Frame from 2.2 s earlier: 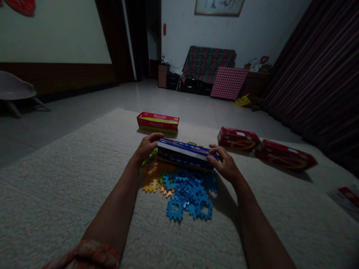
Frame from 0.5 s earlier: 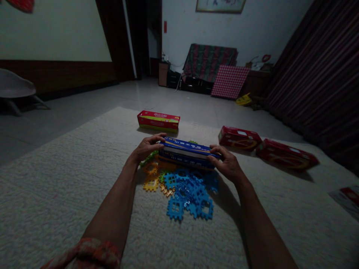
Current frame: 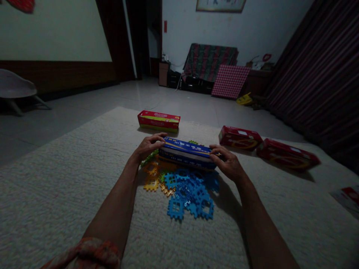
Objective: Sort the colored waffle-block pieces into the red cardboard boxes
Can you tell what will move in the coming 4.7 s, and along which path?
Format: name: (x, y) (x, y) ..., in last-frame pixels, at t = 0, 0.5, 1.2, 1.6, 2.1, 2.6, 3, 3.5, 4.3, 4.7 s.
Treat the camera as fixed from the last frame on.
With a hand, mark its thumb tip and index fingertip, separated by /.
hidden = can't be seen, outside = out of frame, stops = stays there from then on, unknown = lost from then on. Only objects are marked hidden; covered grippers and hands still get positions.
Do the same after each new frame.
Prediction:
blue cardboard box: (188, 154) (188, 154) (186, 153) (186, 153) (185, 153) (185, 149) (205, 127) (197, 129) (201, 131) (201, 131)
left hand: (165, 143)/(164, 145) (166, 145)/(163, 146) (164, 144)/(162, 145) (164, 144)/(161, 145) (164, 146)/(164, 146) (158, 138)/(159, 137) (150, 135)/(149, 133) (153, 136)/(152, 134) (144, 125)/(147, 118) (144, 122)/(147, 121)
right hand: (211, 156)/(211, 156) (212, 156)/(209, 156) (213, 154)/(208, 152) (210, 155)/(207, 152) (204, 160)/(204, 156) (200, 153)/(196, 144) (210, 130)/(207, 122) (204, 131)/(201, 125) (177, 125)/(174, 122) (174, 124)/(173, 124)

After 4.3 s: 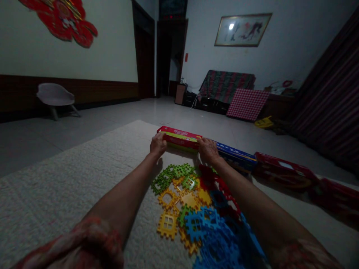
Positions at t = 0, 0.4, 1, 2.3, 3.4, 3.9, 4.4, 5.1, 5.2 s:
red box with yellow-green stripe: (181, 140) (180, 141) (190, 181) (238, 248) (239, 247) (235, 242) (307, 248) outside outside
pile of light blue waffle blocks: (222, 239) (222, 239) (222, 239) (222, 239) (222, 239) (222, 239) (222, 239) (201, 217) (198, 215)
left hand: (163, 142)/(167, 135) (163, 139)/(166, 138) (150, 178)/(157, 172) (193, 229)/(193, 226) (195, 232)/(196, 230) (194, 223)/(194, 221) outside/(263, 243) outside/(247, 268) outside/(249, 254)
right hand: (200, 146)/(196, 142) (196, 144)/(194, 144) (232, 192)/(227, 188) (294, 268)/(279, 255) outside/(261, 238) outside/(262, 266) outside outside outside

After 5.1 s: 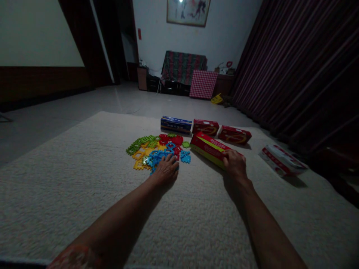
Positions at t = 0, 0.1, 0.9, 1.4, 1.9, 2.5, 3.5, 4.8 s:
red box with yellow-green stripe: (213, 151) (214, 151) (203, 147) (217, 146) (204, 147) (194, 150) (183, 159) (184, 158)
pile of light blue waffle blocks: (161, 158) (160, 158) (145, 159) (144, 158) (142, 160) (138, 161) (130, 166) (130, 166)
green waffle block: (186, 144) (186, 144) hidden hidden (173, 135) stops
left hand: (178, 171)/(179, 166) (180, 166)/(181, 162) (170, 159)/(169, 158) (190, 147)/(190, 141) (179, 148)/(178, 146) (168, 173)/(168, 166) (167, 156)/(170, 152) (167, 156)/(170, 152)
right hand: (225, 157)/(222, 155) (225, 157)/(222, 155) (212, 155)/(210, 153) (228, 152)/(226, 151) (216, 153)/(214, 151) (206, 156)/(203, 154) (199, 159)/(196, 160) (202, 162)/(196, 154)

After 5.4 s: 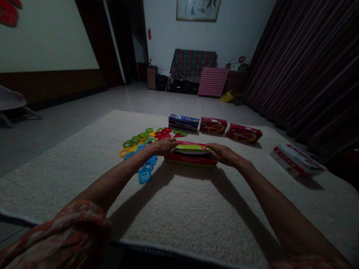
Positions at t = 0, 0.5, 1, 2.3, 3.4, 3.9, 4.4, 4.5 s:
red box with yellow-green stripe: (191, 153) (191, 149) (191, 149) (190, 152) (183, 141) (180, 138) (172, 129) (171, 128)
pile of purple waffle blocks: hidden (190, 152) (190, 152) (189, 153) (182, 142) (179, 144) (169, 151) (169, 150)
left hand: (175, 148)/(178, 147) (174, 129)/(173, 125) (174, 125)/(174, 123) (168, 145)/(170, 142) (160, 136)/(163, 132) (156, 134)/(158, 130) (149, 126)/(149, 121) (149, 124)/(150, 120)
right hand: (209, 151)/(203, 147) (215, 131)/(216, 130) (210, 143)/(207, 140) (211, 149)/(208, 147) (205, 143)/(201, 137) (203, 147)/(201, 142) (194, 138)/(191, 136) (193, 136)/(190, 134)

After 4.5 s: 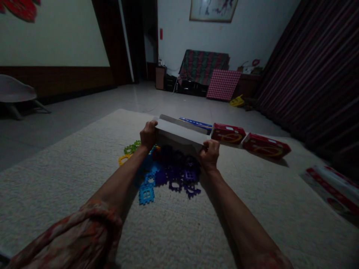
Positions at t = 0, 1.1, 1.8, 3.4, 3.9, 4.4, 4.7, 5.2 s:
red box with yellow-green stripe: (181, 135) (205, 184) (196, 190) (200, 189) (199, 194) (200, 201) (199, 199) (198, 199)
left hand: (155, 129)/(157, 124) (172, 170)/(174, 152) (160, 166)/(162, 157) (160, 173)/(164, 164) (163, 181)/(166, 172) (160, 181)/(163, 177) (161, 183)/(164, 179) (164, 203)/(168, 184)
right hand: (207, 147)/(204, 145) (242, 186)/(237, 177) (237, 177)/(235, 177) unknown

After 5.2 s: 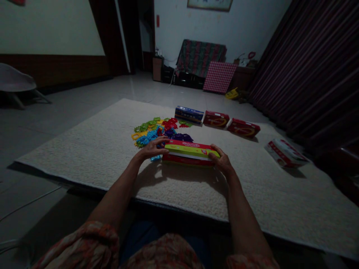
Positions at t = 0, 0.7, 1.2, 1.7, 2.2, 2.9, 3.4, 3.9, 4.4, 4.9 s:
red box with yellow-green stripe: (190, 153) (189, 153) (189, 153) (190, 153) (189, 154) (162, 107) stops
left hand: (169, 152)/(170, 144) (169, 150)/(170, 143) (169, 152)/(170, 145) (168, 151)/(169, 147) (170, 160)/(175, 148) (149, 109)/(149, 103) (149, 106)/(149, 102) (151, 109)/(153, 106) (186, 120)/(186, 121) (184, 124)/(183, 124)
right hand: (208, 153)/(209, 146) (208, 152)/(209, 147) (207, 153)/(208, 146) (206, 156)/(209, 146) (210, 150)/(209, 146) (199, 122)/(197, 124) (197, 127)/(195, 130) stops

